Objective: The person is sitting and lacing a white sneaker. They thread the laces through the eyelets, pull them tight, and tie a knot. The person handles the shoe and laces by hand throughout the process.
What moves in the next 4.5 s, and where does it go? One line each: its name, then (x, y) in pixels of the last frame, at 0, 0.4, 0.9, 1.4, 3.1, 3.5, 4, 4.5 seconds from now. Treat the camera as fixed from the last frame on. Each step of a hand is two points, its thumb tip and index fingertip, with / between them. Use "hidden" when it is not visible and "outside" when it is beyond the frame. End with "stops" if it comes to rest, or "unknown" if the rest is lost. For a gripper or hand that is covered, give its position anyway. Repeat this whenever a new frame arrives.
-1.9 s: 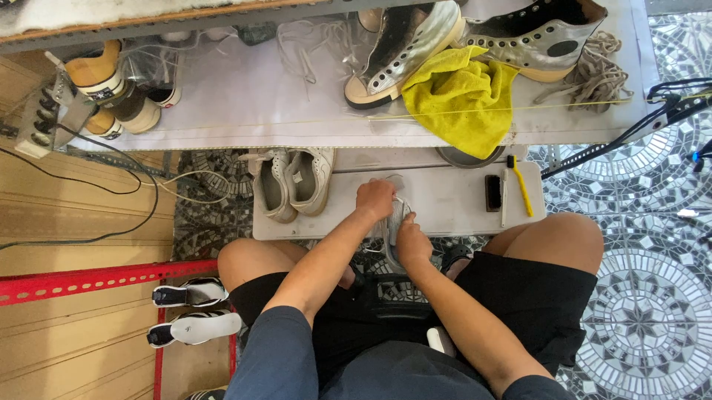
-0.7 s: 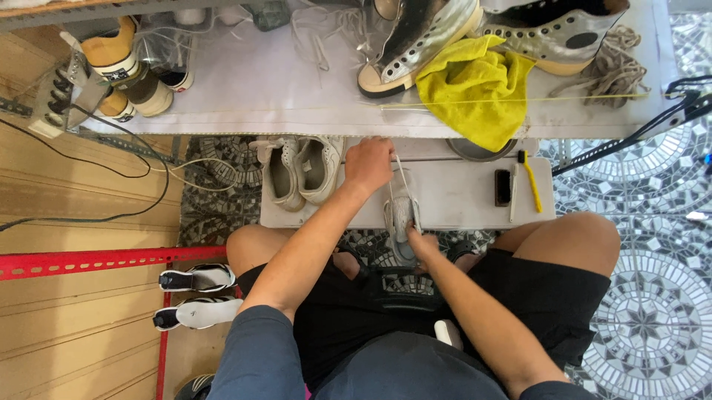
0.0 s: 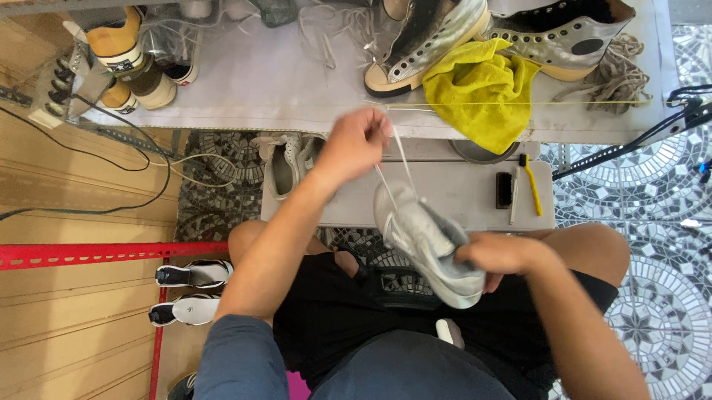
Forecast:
white sneaker: (428, 244) (431, 165) (419, 236) (416, 219) (414, 228) (425, 235) (459, 186) (457, 193)
white shoelace: (400, 156) (392, 55) (404, 196) (405, 164) hidden (397, 122) (417, 182) (406, 194)
left hand: (385, 128)/(387, 136) (356, 13)/(356, 28) (385, 191)/(386, 194) (385, 137)/(388, 140) unknown
right hand: (454, 255)/(459, 257) (469, 194)/(466, 196) (438, 261)/(447, 257) (436, 242)/(444, 238) (421, 249)/(434, 251) (446, 237)/(456, 239) (493, 221)/(516, 190) (498, 221)/(520, 185)

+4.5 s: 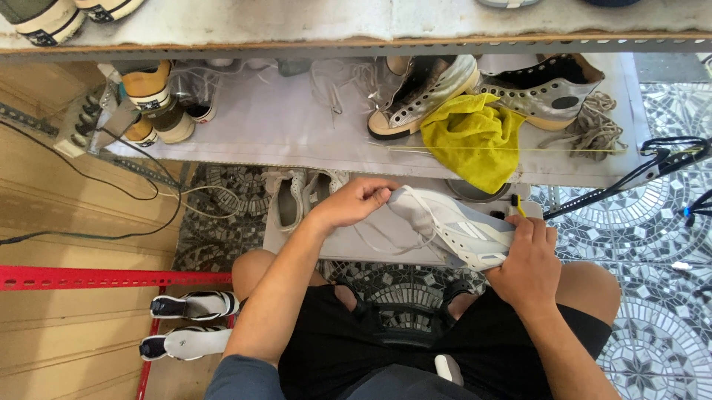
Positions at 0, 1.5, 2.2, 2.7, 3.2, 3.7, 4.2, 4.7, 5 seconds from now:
white sneaker: (454, 228) (446, 217) (423, 234) (423, 234) (426, 233) (418, 236) (411, 241) stops
white shoelace: (406, 228) (419, 226) (408, 212) (412, 210) (415, 213) (414, 219) (411, 202) stops
left hand: (391, 186)/(403, 188) (422, 210)/(414, 212) (406, 219)/(403, 210) (401, 203)/(401, 203) (408, 197)/(407, 195) (410, 220)/(401, 226) (402, 211)/(400, 214) (400, 204)/(402, 210) (403, 210)/(401, 213)
right hand: (493, 256)/(512, 222) (477, 262)/(493, 236) (442, 268)/(460, 261) (432, 260)/(448, 264) (432, 249)/(451, 244) (422, 223)/(433, 227) (426, 211)/(427, 216) (426, 192)/(424, 202) (422, 193)/(425, 208)

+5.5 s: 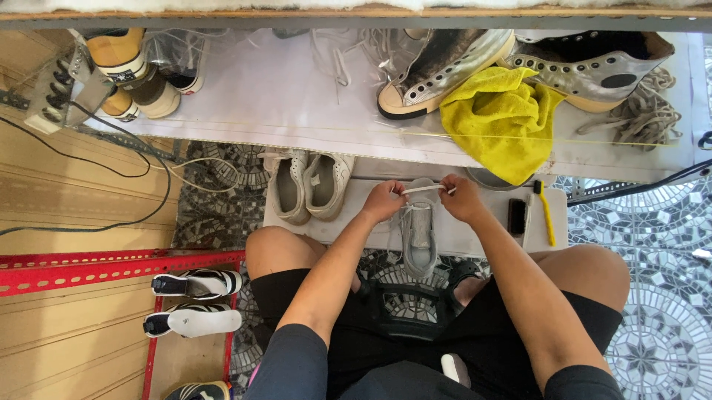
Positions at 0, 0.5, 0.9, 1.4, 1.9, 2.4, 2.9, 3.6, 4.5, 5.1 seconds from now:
white shoelace: (423, 189) (415, 192) (384, 190) (391, 223) (378, 214) (432, 202) (442, 201) (445, 205) (445, 187) (479, 174)
left hand: (408, 195)/(405, 193) (404, 165)/(402, 160) (337, 162)/(363, 132) (368, 202)/(366, 180) (318, 148)/(348, 110) (426, 118)/(433, 128) (476, 140)/(484, 121) (496, 143)/(493, 133) (450, 234)/(418, 210) (441, 237)/(416, 210)
right hand: (441, 187)/(441, 186) (438, 187)/(444, 179) (420, 203)/(419, 202) (419, 184)/(421, 190) (463, 135)/(459, 90) (467, 143)/(459, 138) (469, 146)/(482, 136) (478, 125)/(489, 129) (474, 114)/(487, 125) (576, 31)/(585, 64)

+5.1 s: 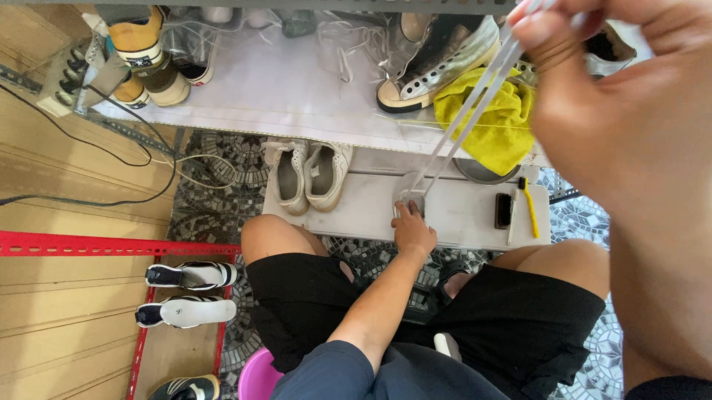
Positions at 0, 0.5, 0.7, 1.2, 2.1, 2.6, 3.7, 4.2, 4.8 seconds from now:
white shoelace: (465, 120) (483, 123) (468, 119) (484, 139) (430, 249) (419, 272) (412, 220) (411, 218) (421, 199)
left hand: (431, 228)/(409, 204) (432, 229)/(408, 205) (432, 228)/(409, 207) (433, 230)/(410, 208) (405, 214)/(421, 196) (411, 219)/(425, 201) (404, 206)/(400, 198) (393, 222)/(398, 196) (400, 207)/(405, 221)
right hand: (534, 1)/(541, 24) (592, 6)/(572, 10) (584, 17)/(564, 23) (562, 75)/(556, 99) unknown

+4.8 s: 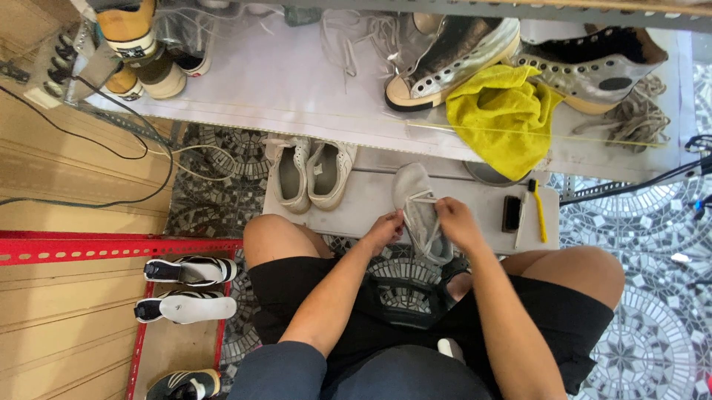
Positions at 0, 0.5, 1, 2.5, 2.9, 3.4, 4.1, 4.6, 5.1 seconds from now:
white sneaker: (422, 213) (428, 231) (424, 231) (422, 211) (426, 218) stops
white shoelace: (425, 202) (446, 230) (445, 251) (451, 251) (429, 260) (413, 260) (389, 188) (470, 212) (502, 292)
left hand: (403, 209)/(407, 222) (399, 235)/(421, 214) (395, 237)/(416, 220) (400, 193)/(395, 202) (412, 204)/(422, 248) (412, 240)/(410, 262) (321, 163)/(342, 181) (463, 277)/(482, 289) (558, 396)/(522, 372)
right hand: (439, 200)/(434, 206) (476, 233)/(469, 254) (463, 281)/(478, 308) (462, 309)/(457, 310) (430, 316)/(429, 326) (427, 328)/(426, 347) (511, 312)/(508, 320) outside/(667, 309) (568, 197)/(606, 184)

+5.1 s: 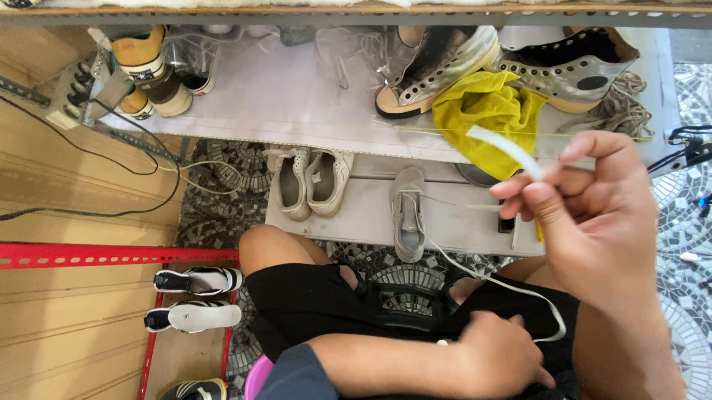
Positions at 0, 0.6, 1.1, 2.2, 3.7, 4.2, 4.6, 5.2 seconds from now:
white shoelace: (478, 273) (427, 208) (415, 192) (399, 201) stops
left hand: (552, 386)/(518, 366) (409, 209)/(392, 202) (399, 209)/(398, 199) (387, 201)/(392, 198) (390, 203)/(395, 198) stops
right hand: (534, 182)/(565, 168) (449, 197)/(446, 194) (415, 182)/(413, 182) (403, 200)/(406, 200) stops

